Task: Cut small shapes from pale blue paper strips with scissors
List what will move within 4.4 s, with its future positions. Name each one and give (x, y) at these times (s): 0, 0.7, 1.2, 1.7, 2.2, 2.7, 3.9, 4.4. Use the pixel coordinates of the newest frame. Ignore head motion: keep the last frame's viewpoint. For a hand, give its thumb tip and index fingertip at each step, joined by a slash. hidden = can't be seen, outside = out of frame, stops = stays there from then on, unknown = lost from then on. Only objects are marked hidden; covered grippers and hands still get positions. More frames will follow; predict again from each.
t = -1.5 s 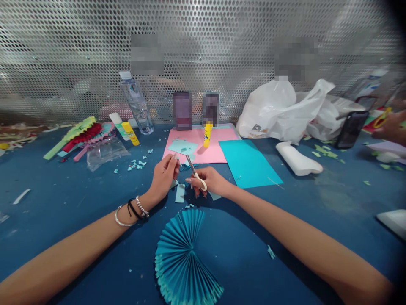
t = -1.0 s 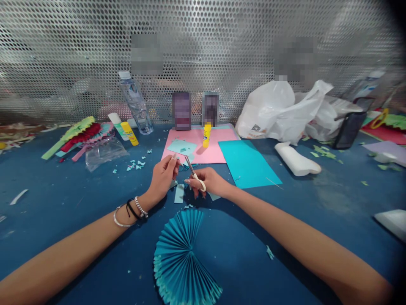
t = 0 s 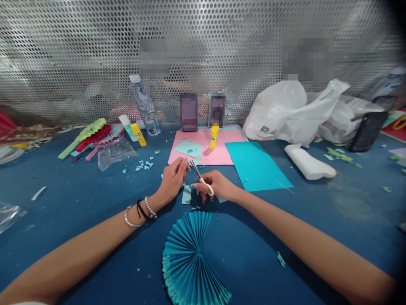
scissors with cream handles: (201, 178) (204, 181) (201, 179) (201, 177) (202, 175) (206, 182) (206, 186) (206, 186)
small pale blue paper piece: (188, 164) (190, 167) (190, 165) (190, 164) (190, 163) (189, 168) (188, 175) (188, 175)
left hand: (187, 161)/(188, 172) (189, 166)/(186, 177) (190, 165)/(192, 174) (190, 163)/(194, 173) (189, 163)/(192, 172) (188, 168)/(186, 179) (184, 178)/(181, 182) (184, 178)/(181, 183)
right hand: (194, 187)/(201, 193) (199, 192)/(206, 198) (194, 187)/(205, 194) (198, 186)/(204, 192) (196, 183)/(205, 191) (203, 195)/(210, 200) (204, 197)/(215, 201) (204, 198)/(214, 201)

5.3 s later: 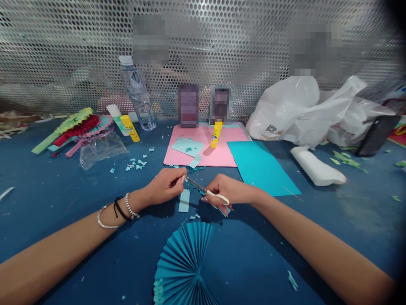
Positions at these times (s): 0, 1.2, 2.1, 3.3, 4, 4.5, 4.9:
small pale blue paper piece: (186, 177) (186, 171) (188, 174) (188, 174) (185, 167) (185, 169) (189, 170)
left hand: (183, 180)/(178, 186) (184, 173)/(181, 182) (185, 176)/(186, 185) (185, 176)/(185, 186) (183, 168)/(186, 178) (184, 172)/(186, 182) (189, 175)/(192, 185)
right hand: (206, 202)/(221, 207) (200, 203)/(212, 207) (200, 199)/(213, 205) (199, 199)/(212, 207) (196, 203)/(207, 208) (194, 202)/(207, 208) (195, 199)/(209, 207)

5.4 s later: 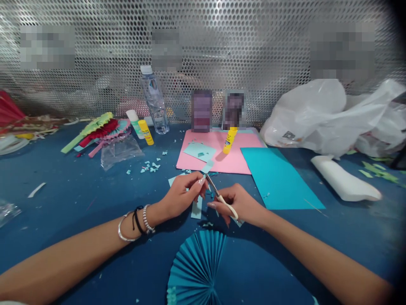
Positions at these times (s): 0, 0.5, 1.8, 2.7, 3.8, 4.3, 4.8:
scissors with cream handles: (219, 197) (220, 198) (220, 196) (225, 173) (230, 172) stops
small pale blue paper piece: (205, 176) (206, 176) (205, 179) (208, 177) (207, 182) (192, 166) (192, 175)
left hand: (204, 181)/(205, 192) (205, 181)/(206, 193) (205, 183)/(203, 195) (208, 180)/(208, 190) (208, 180)/(204, 192) (195, 167)/(192, 182) (194, 173)/(190, 189)
right hand: (211, 209)/(225, 217) (210, 208)/(224, 217) (212, 208)/(223, 216) (226, 179)/(223, 177) (263, 155)/(252, 161) (259, 162)/(252, 167) (256, 168)/(248, 174)

